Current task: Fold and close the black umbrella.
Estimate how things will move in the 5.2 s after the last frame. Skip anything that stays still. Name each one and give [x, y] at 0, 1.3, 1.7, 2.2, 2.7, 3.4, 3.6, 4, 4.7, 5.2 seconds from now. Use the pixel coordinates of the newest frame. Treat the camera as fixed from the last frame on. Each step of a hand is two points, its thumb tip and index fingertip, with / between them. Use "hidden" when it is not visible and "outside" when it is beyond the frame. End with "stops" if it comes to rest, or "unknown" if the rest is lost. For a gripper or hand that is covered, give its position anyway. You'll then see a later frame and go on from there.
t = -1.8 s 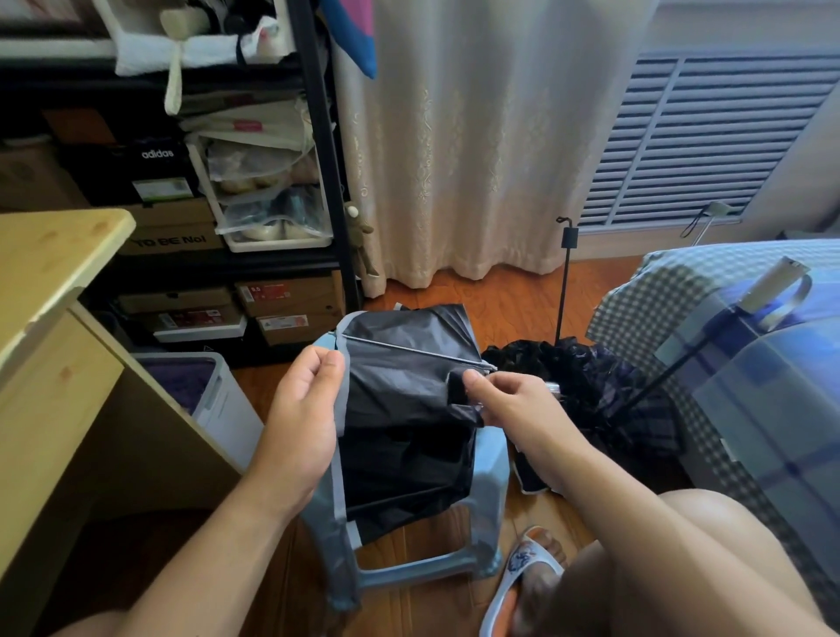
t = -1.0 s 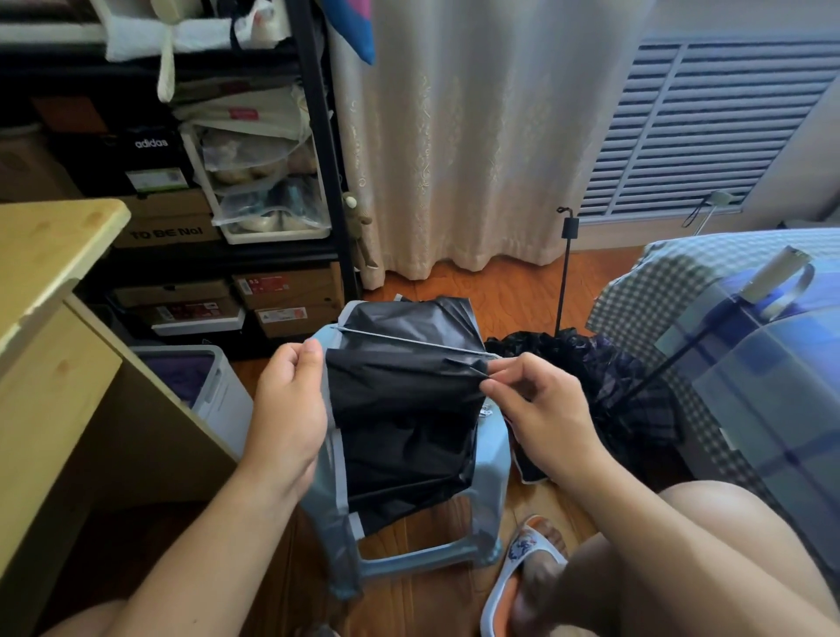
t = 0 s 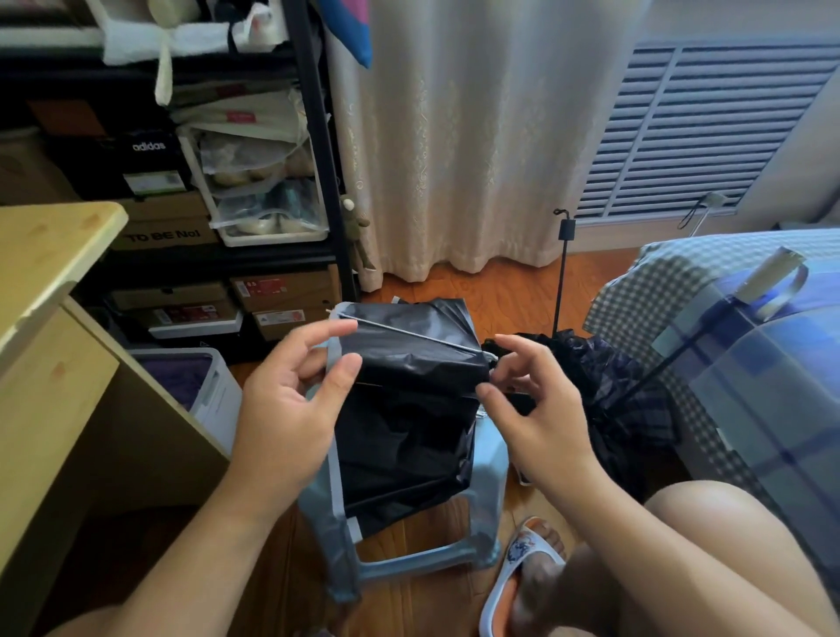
black folding umbrella with gray trim: [407, 394] [408, 395] [412, 372] [412, 386] [407, 403] [393, 409] [394, 409] [399, 403] stops
left hand: [359, 361]/[358, 323] [369, 373]/[375, 346] [369, 318]/[382, 297] [394, 358]/[390, 330] [353, 405]/[346, 384] [322, 351]/[330, 336] [328, 355]/[337, 340] [331, 353]/[339, 336] [338, 356]/[349, 340] [348, 365]/[357, 343]
right hand: [481, 385]/[495, 337] [460, 399]/[465, 355] [451, 295]/[457, 296] [475, 397]/[483, 411] [493, 443]/[470, 407] [436, 427]/[448, 378] [424, 431]/[425, 412] [470, 373]/[483, 356] [474, 373]/[473, 373] [466, 392]/[475, 341]

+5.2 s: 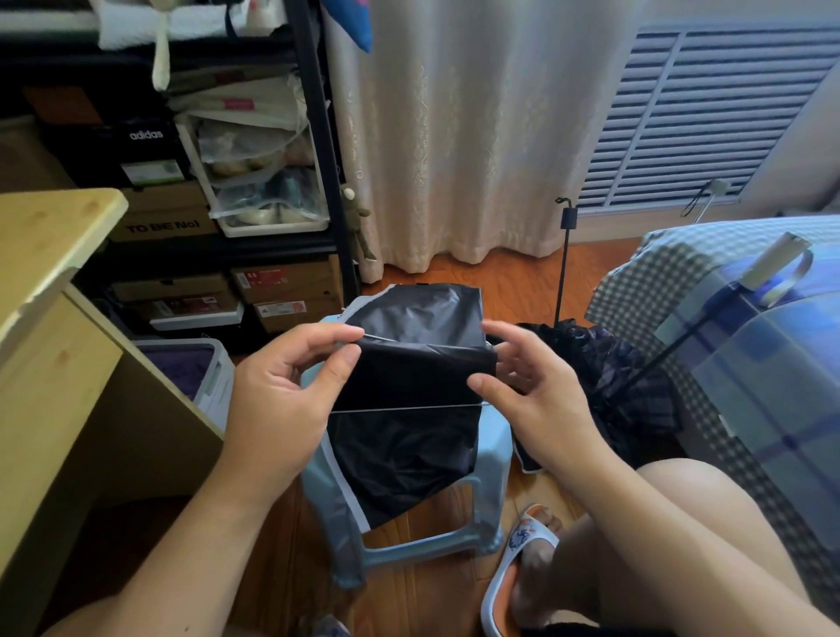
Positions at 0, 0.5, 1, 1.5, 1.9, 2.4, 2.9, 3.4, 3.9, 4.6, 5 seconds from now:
black folding umbrella with gray trim: [409, 385] [407, 387] [407, 385] [409, 384] [409, 382] [417, 362] [422, 367] [416, 375] [413, 363] [414, 353] [415, 350]
left hand: [354, 349]/[363, 327] [366, 349]/[360, 316] [354, 339]/[356, 329] [357, 347]/[357, 338] [358, 343]/[363, 331] [375, 278]/[379, 267] [388, 346]/[394, 314] [339, 369]/[339, 368] [346, 406]/[347, 414] [347, 366]/[353, 368] [355, 366]/[352, 368]
right hand: [471, 377]/[480, 326] [481, 362]/[485, 355] [485, 364]/[496, 346] [491, 360]/[485, 342] [497, 352]/[489, 350] [468, 284]/[464, 293] [465, 297]/[473, 290] [501, 429]/[479, 418] [464, 416]/[484, 432] [467, 395]/[475, 315] [480, 378]/[478, 340]

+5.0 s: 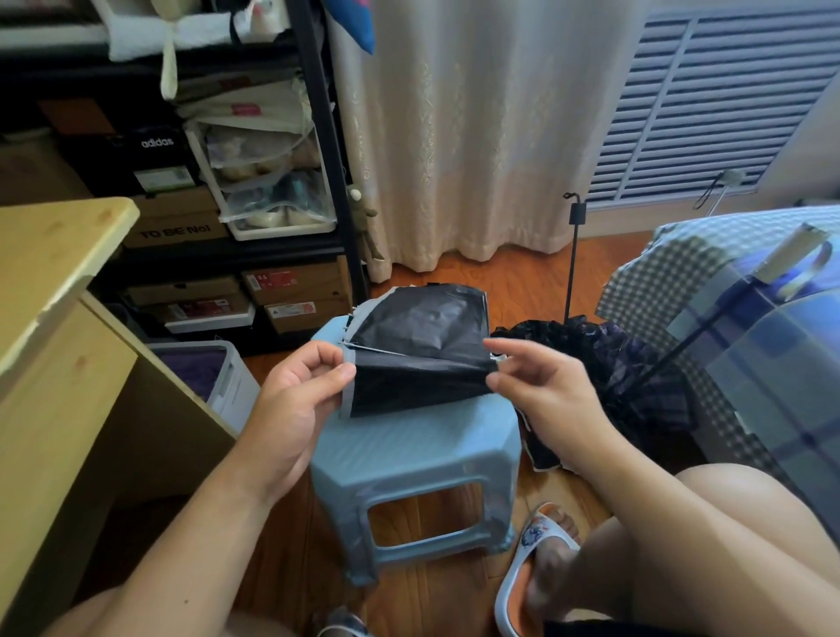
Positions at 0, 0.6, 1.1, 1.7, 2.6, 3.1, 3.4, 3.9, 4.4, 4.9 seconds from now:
black folding umbrella with gray trim: [420, 351] [422, 348] [420, 347] [424, 346] [435, 331] [422, 343] [425, 349] [411, 366] stops
left hand: [360, 368]/[358, 370] [356, 370]/[359, 373] [359, 371]/[353, 331] [376, 376]/[372, 332] [428, 341]/[421, 309] [350, 325]/[361, 316] [336, 334]/[356, 340] [333, 345]/[351, 348] [339, 337]/[329, 341] [360, 360]/[358, 376]
right hand: [486, 377]/[483, 339] [487, 388]/[497, 314] [492, 371]/[492, 330] [476, 389]/[478, 341] [501, 320]/[510, 324] [542, 370]/[535, 360] [548, 335]/[541, 362] [538, 325]/[535, 365] [491, 372]/[478, 370] [465, 383]/[465, 372]

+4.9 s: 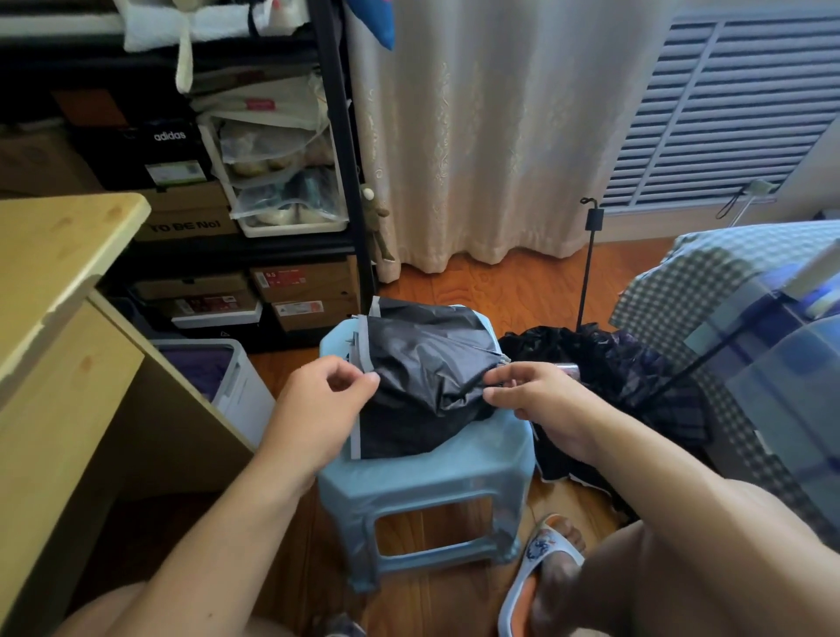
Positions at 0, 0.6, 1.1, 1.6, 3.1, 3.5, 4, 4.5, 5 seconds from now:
left hand: [374, 369]/[371, 386] [367, 333]/[354, 301] [363, 329]/[364, 304] [369, 328]/[380, 309] [424, 363]/[414, 335] [367, 350]/[356, 352] [367, 405]/[360, 428] [346, 340]/[361, 351] [347, 325]/[363, 334]
right hand: [480, 395]/[480, 384] [502, 388]/[470, 345] [494, 363]/[507, 278] [510, 365]/[520, 315] [484, 306]/[483, 293] [509, 422]/[506, 420] [488, 420]/[483, 401] [471, 406]/[467, 368] [485, 382]/[502, 312]

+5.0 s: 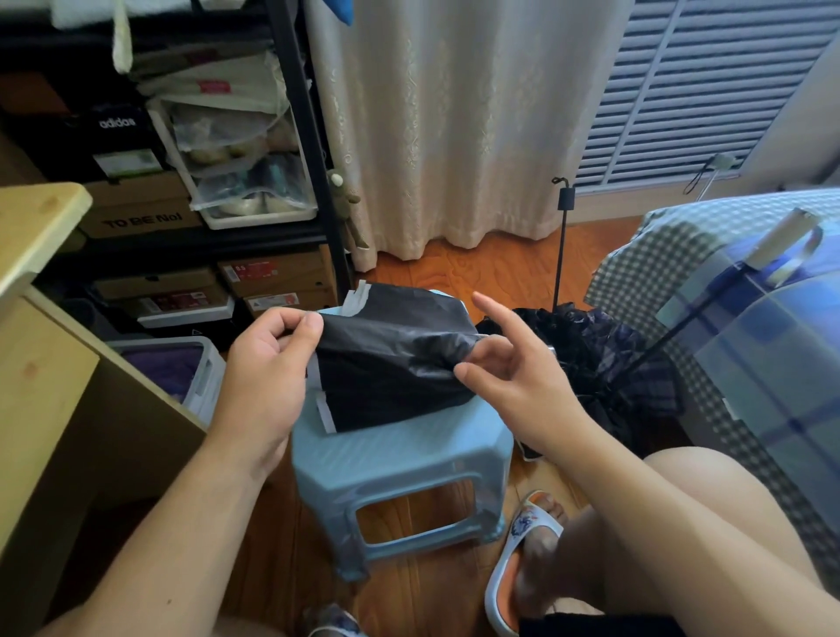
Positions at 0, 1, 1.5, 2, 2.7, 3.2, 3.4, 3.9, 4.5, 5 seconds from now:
left hand: [312, 314]/[329, 322] [319, 311]/[333, 315] [318, 318]/[329, 321] [350, 341]/[355, 299] [347, 343]/[353, 306] [349, 343]/[354, 310] [343, 342]/[350, 309] [343, 340]/[348, 305] [336, 344]/[339, 305] [339, 347]/[345, 311]
right hand: [458, 365]/[472, 293] [464, 373]/[471, 290] [493, 340]/[506, 297] [484, 352]/[487, 305] [487, 351]/[488, 313] [474, 362]/[489, 301] [486, 349]/[509, 317] [487, 348]/[500, 310] [495, 346]/[515, 331] [482, 355]/[489, 313]

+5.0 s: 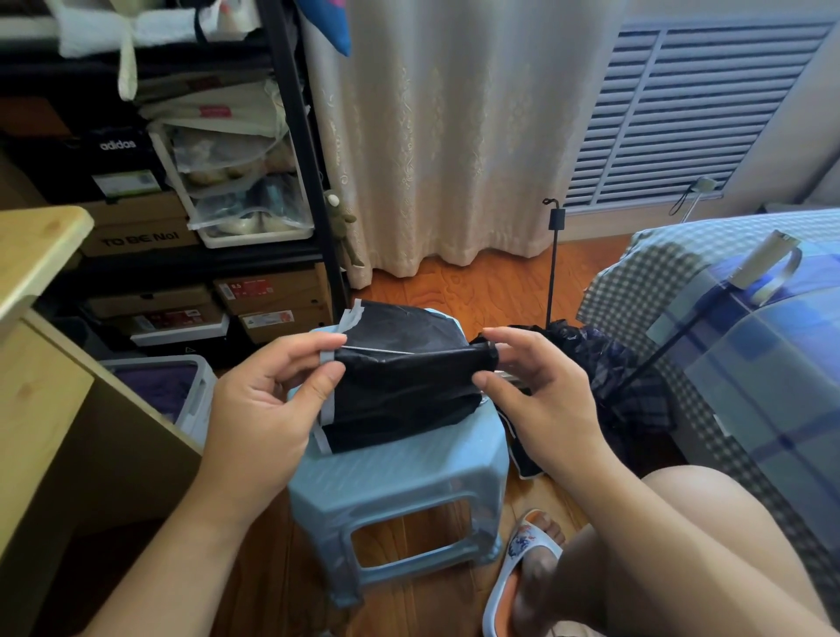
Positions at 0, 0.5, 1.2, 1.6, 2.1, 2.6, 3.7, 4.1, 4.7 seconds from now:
left hand: [337, 369]/[343, 334] [338, 367]/[342, 332] [338, 361]/[342, 329] [336, 334]/[335, 300] [420, 371]/[408, 329] [415, 364]/[400, 336] [412, 369]/[398, 337] [387, 324]/[371, 278] [349, 278]/[349, 281]
right hand: [476, 375]/[483, 334] [484, 361]/[483, 332] [489, 358]/[493, 344] [486, 349]/[486, 347] [443, 315]/[444, 309] [427, 346]/[431, 347] [434, 312]/[453, 325] [434, 326]/[447, 333] [462, 323]/[460, 330]

